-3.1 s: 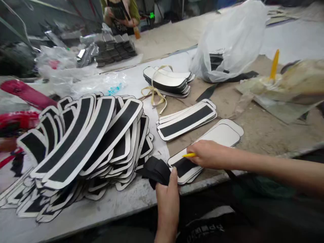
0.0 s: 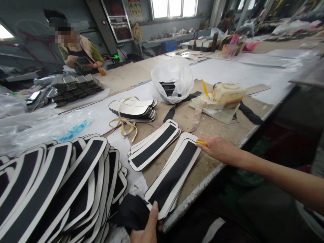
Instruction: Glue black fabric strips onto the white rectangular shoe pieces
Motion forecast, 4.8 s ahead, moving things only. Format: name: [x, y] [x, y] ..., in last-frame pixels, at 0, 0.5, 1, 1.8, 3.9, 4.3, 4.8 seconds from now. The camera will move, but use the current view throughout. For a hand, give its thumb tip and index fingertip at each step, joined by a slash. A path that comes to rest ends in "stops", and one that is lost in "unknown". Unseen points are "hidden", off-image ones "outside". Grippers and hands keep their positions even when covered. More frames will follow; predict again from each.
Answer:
yellow-handled glue brush: [205, 144] [218, 151] [217, 155] [214, 152] [218, 174] [217, 170] [215, 170]
bundle of black fabric strips: [133, 212] [134, 216] [127, 226] [111, 229] outside outside [107, 237]
white rectangular shoe piece: [174, 174] [174, 177] [175, 179] [173, 185] [172, 218] [172, 209] [168, 199]
black fabric strip: [174, 174] [177, 171] [174, 174] [171, 182] [177, 198] [174, 193] [168, 192]
left hand: [155, 201]/[153, 206] [157, 203]/[155, 203] [156, 210]/[150, 215] [139, 209]/[128, 204] [131, 228]/[130, 216] [137, 229]/[126, 213] [142, 217]/[132, 209]
right hand: [196, 144]/[198, 145] [199, 146]/[197, 144] [198, 146]/[197, 147] [192, 148]/[200, 152] [198, 163]/[206, 165] [196, 162]/[205, 163] [194, 161]/[204, 164]

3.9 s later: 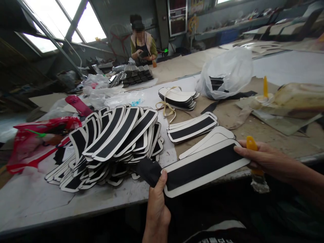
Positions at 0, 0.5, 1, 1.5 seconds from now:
yellow-handled glue brush: [255, 165] [255, 163] [252, 161] [249, 147]
bundle of black fabric strips: [150, 172] [151, 170] [151, 167] [154, 158]
white rectangular shoe piece: [204, 168] [203, 164] [196, 162] [196, 151]
black fabric strip: [204, 168] [203, 164] [197, 162] [196, 149]
left hand: [166, 169]/[164, 166] [171, 170]/[163, 162] [174, 168]/[165, 163] [170, 155]/[168, 158]
right hand: [235, 149]/[242, 156] [232, 149]/[241, 155] [230, 147]/[240, 154] [227, 132]/[234, 138]

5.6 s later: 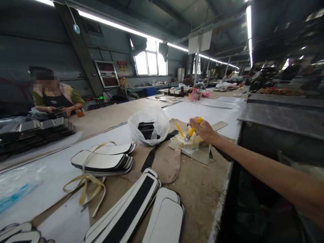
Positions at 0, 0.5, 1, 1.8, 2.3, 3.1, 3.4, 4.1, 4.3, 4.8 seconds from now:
yellow-handled glue brush: [193, 130] [183, 133] [201, 144] outside [185, 222] outside outside [190, 239] outside outside
right hand: [191, 119]/[190, 126] [180, 134]/[180, 135] [198, 139]/[197, 142] outside [183, 224]/[179, 221] outside outside [191, 241]/[183, 239] outside outside

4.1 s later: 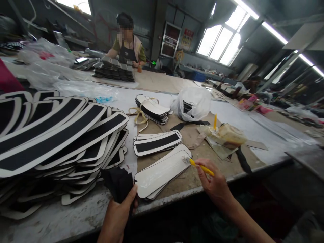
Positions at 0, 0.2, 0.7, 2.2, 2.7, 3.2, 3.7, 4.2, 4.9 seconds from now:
yellow-handled glue brush: [199, 167] [200, 168] [178, 180] [169, 195] [156, 215] [172, 209] [184, 199] [182, 177] [154, 172]
bundle of black fabric strips: [119, 184] [118, 184] [117, 185] outside [121, 230] [123, 222] [135, 218] [116, 192] [117, 183]
black fabric strip: hidden hidden hidden hidden hidden [149, 206] [171, 191] [178, 189] [164, 180]
left hand: [138, 186]/[136, 193] [138, 186]/[136, 194] [137, 187]/[136, 194] [120, 242]/[132, 238] [154, 233]/outside [155, 226]/[156, 219] [164, 229]/[164, 234] [139, 193]/[136, 195] [136, 189]/[135, 192]
right hand: [199, 168]/[195, 164] [200, 171]/[196, 165] [181, 179]/[178, 176] [151, 211]/[158, 209] [131, 237]/[147, 222] [153, 201]/[154, 198] [179, 175]/[178, 175] [168, 181]/[175, 188] [148, 178]/[155, 180]

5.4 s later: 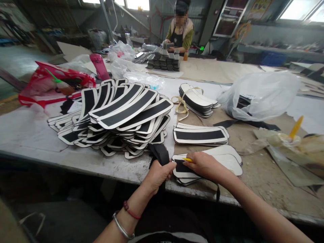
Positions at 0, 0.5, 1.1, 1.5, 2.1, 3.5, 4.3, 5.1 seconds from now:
yellow-handled glue brush: [189, 160] [194, 162] [237, 160] [236, 161] [243, 161] [265, 195] [255, 191] [241, 163]
bundle of black fabric strips: [160, 154] [162, 154] [162, 155] [162, 155] [162, 155] [151, 163] [154, 159] [165, 157]
white rectangular shoe piece: [207, 164] [207, 164] [203, 167] [202, 167] [201, 166] [209, 171] [204, 167] [201, 133]
black fabric strip: [202, 172] [204, 174] [202, 167] [201, 167] [200, 167] [209, 170] [204, 167] [201, 133]
left hand: [176, 163]/[174, 168] [179, 164]/[176, 166] [178, 166]/[172, 169] [179, 165]/[172, 170] [178, 165]/[171, 171] [168, 169]/[168, 166] [170, 164]/[167, 167] [182, 168]/[179, 162]
right hand: [185, 163]/[189, 167] [193, 167]/[197, 167] [229, 161]/[234, 163] [226, 161]/[231, 163] [232, 159]/[241, 166] [245, 170]/[250, 177] [243, 164]/[248, 173] [259, 146]/[234, 157]

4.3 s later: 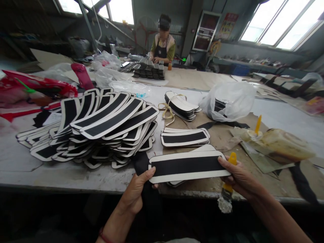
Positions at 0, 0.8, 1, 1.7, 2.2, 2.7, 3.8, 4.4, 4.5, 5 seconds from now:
yellow-handled glue brush: [229, 181] [215, 158] [199, 162] [228, 160] [204, 176] [182, 174] [188, 162] [174, 164] [173, 163] [186, 163]
bundle of black fabric strips: [141, 164] [153, 162] [153, 161] [152, 159] [144, 160] [153, 176] [146, 166] [150, 161] stops
white rectangular shoe piece: [188, 166] [185, 136] stops
black fabric strip: [188, 166] [185, 136] stops
left hand: [157, 167]/[155, 171] [169, 170]/[167, 165] [169, 171]/[167, 166] [168, 168]/[166, 168] [163, 163]/[160, 166] [172, 180]/[173, 189] [166, 169]/[162, 168] [167, 166]/[166, 165] [167, 166]/[165, 162] [167, 168]/[164, 165]
right hand: [219, 159]/[224, 166] [225, 142]/[210, 153] [209, 149]/[199, 158] [224, 155]/[223, 158] [202, 171]/[197, 177] [166, 167]/[170, 173] [179, 165]/[186, 171] [172, 166]/[174, 166] [171, 166]/[174, 166] [182, 166]/[186, 168]

